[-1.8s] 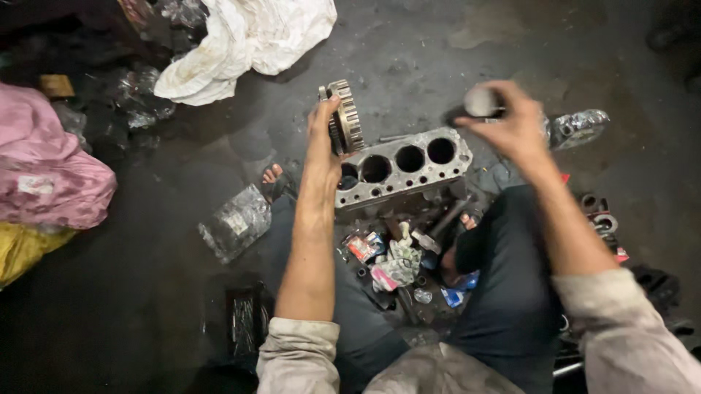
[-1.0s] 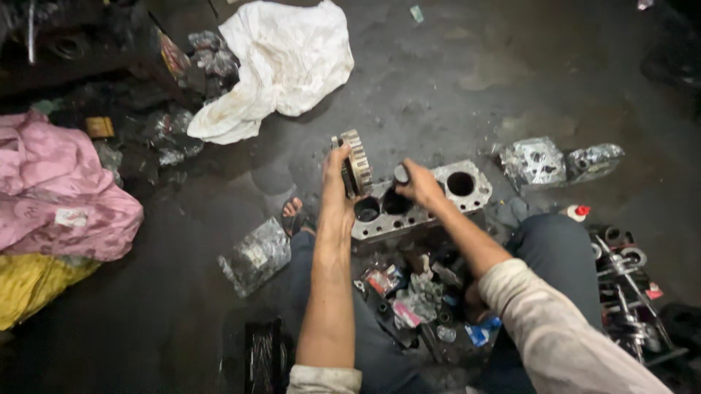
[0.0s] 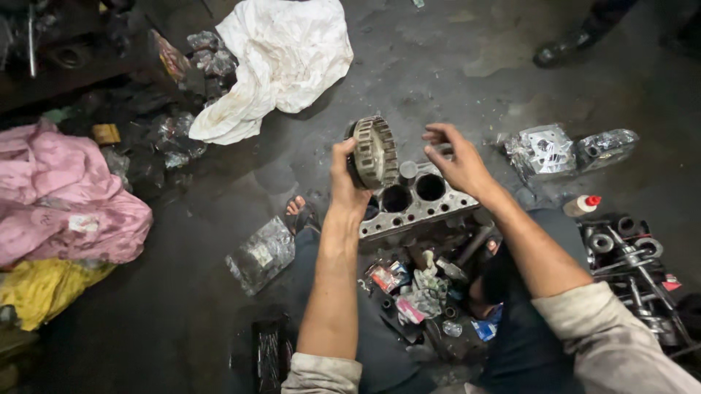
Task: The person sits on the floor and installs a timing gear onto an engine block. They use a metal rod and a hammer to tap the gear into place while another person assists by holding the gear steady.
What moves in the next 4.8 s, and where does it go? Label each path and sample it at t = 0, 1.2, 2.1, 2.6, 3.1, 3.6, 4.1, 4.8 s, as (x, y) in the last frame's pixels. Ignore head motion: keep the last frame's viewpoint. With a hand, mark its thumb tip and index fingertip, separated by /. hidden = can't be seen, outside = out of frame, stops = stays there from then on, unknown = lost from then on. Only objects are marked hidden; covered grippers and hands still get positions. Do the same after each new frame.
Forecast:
toothed metal gear: (372, 153) (441, 189) (435, 183) (432, 160) (417, 141) (407, 145) (410, 150) (409, 152)
left hand: (349, 140)/(372, 135) (455, 221)/(425, 141) (412, 161)/(418, 175) (403, 156)/(408, 156) (410, 160)/(400, 160) (411, 165)/(396, 169) (412, 169)/(399, 173) (411, 172)/(395, 178)
right hand: (426, 150)/(429, 127) (459, 197)/(443, 168) (455, 179)/(449, 184) (458, 148)/(450, 148) (430, 112)/(421, 121) (406, 116)/(406, 127) (407, 120)/(405, 129) (413, 117)/(412, 122)

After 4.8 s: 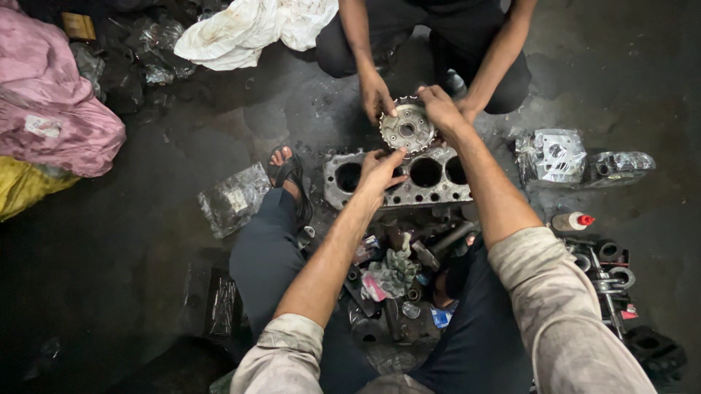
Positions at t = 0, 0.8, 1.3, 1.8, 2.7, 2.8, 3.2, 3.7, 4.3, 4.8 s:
toothed metal gear: (406, 127) (435, 115) stops
metal punch rod: hidden hidden hidden hidden (349, 91) (313, 93) (328, 93) (332, 89) (353, 92) (342, 97)
blue-headed hammer: hidden hidden hidden hidden hidden hidden hidden hidden (393, 257) (468, 280)
crumpled stained rag: (391, 274) (391, 274) (391, 274) (391, 274) (391, 274) (391, 274) (392, 263) (367, 256) (373, 257) (373, 257)
left hand: (401, 151)/(384, 151) (371, 119)/(362, 110) unknown
right hand: (420, 88)/(418, 93) (530, 283)/(540, 256) (572, 374)/(572, 376) (584, 350)/(595, 361) (428, 212)/(432, 205) (401, 223)/(408, 214) (389, 264)/(396, 245) (385, 256)/(400, 249) (410, 275)/(404, 263) (506, 330)/(473, 286)

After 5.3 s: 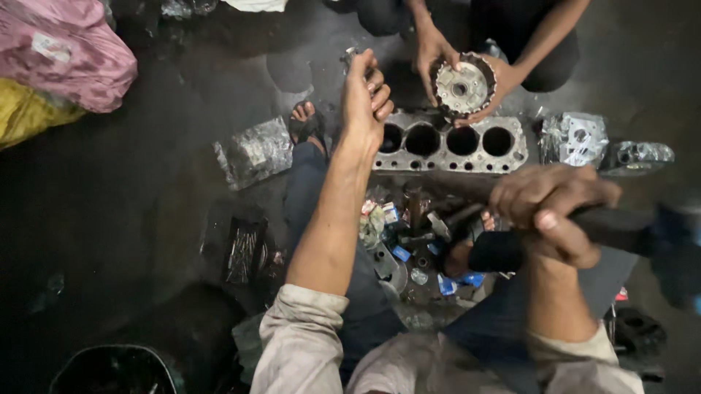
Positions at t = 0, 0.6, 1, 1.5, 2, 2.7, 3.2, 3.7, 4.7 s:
metal punch rod: (350, 56) (353, 50) (448, 75) (469, 109) (467, 109) (476, 114) (473, 118) (471, 106) (413, 119)
blue-headed hammer: (630, 232) (457, 154) (612, 162) (574, 152) (558, 162) (666, 141) (532, 150) (552, 140) (552, 142)
left hand: (366, 53)/(374, 67) (367, 44)/(377, 58) (452, 86)/(456, 75) (461, 118)/(469, 95) (459, 120)/(470, 100) (465, 124)/(474, 105) (463, 122)/(476, 105) (459, 116)/(474, 99) (445, 110)/(425, 115)
right hand: (538, 218)/(541, 226) (426, 150)/(434, 150) (563, 155)/(570, 158) (539, 165)/(553, 152) (528, 171)/(539, 156) (630, 152)/(617, 136) (522, 141)/(514, 145) (549, 130)/(541, 135) (542, 133)/(540, 131)

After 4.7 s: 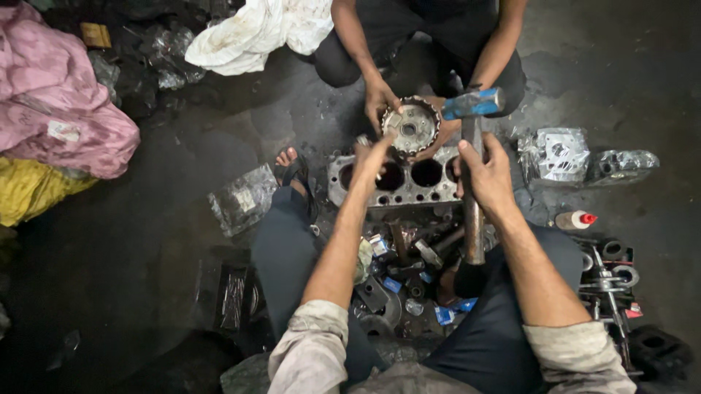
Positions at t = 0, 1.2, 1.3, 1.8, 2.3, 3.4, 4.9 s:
metal punch rod: (364, 143) (383, 113) (400, 113) (406, 127) (412, 138) (407, 134) (412, 138)
blue-headed hammer: (472, 149) (476, 148) (476, 148) (473, 148) (633, 145) (492, 152) (557, 157)
left hand: (388, 132)/(376, 138) (386, 128)/(376, 115) (400, 128)/(393, 115) (405, 137)/(407, 123) (404, 144)/(410, 130) (400, 141)/(405, 124) (405, 145)/(410, 129)
right hand: (461, 142)/(462, 141) (466, 140)/(467, 142) (465, 140)/(467, 143) (461, 142)/(464, 142) (534, 150)/(566, 111) (475, 163)/(481, 153) (521, 176)/(517, 163)

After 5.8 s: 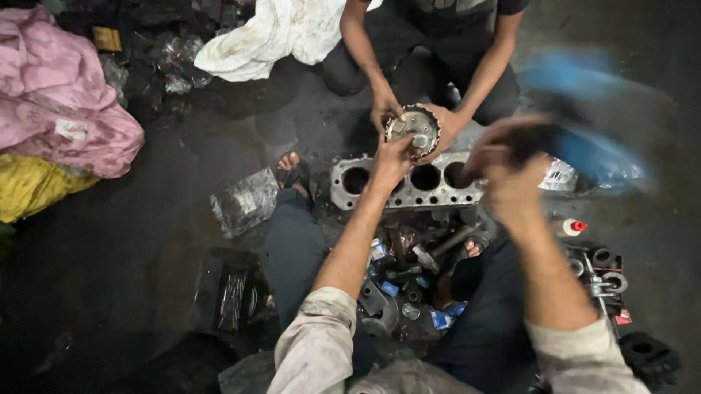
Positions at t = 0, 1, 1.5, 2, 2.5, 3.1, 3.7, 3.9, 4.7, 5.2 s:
blue-headed hammer: (539, 140) (441, 183) (518, 110) (545, 155) (453, 157) (502, 121) (637, 140) (449, 147) (440, 175) (635, 163)
right hand: (479, 149)/(493, 131) (431, 180)/(429, 181) (478, 149)/(495, 122) (524, 176)/(516, 162) (443, 165)/(446, 169) (473, 150)/(483, 134) (569, 151)/(560, 120) (451, 162)/(462, 154) (438, 182)/(445, 188) (567, 180)/(551, 151)

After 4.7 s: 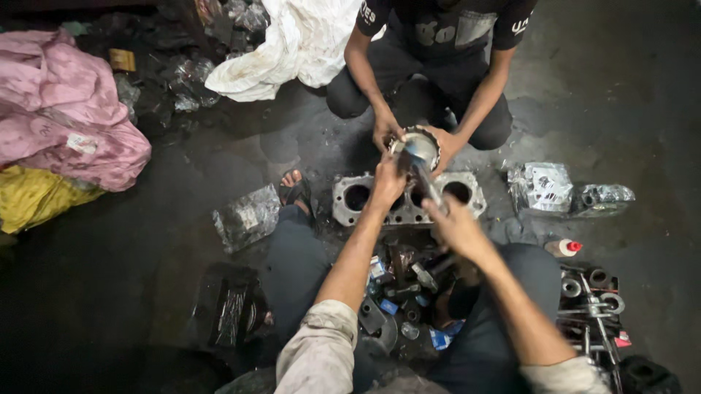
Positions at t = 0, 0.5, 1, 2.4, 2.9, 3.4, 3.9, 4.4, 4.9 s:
blue-headed hammer: (432, 195) (604, 184) (460, 202) (440, 202) (497, 150) (537, 193) (448, 208) (491, 139) (530, 187)
right hand: (430, 202)/(436, 207) (544, 200)/(530, 173) (458, 219)/(453, 219) (431, 219)/(436, 227) (459, 178)/(466, 171) (495, 222)/(490, 220) (435, 225)/(439, 231) (466, 177)/(482, 162) (490, 214)/(490, 219)

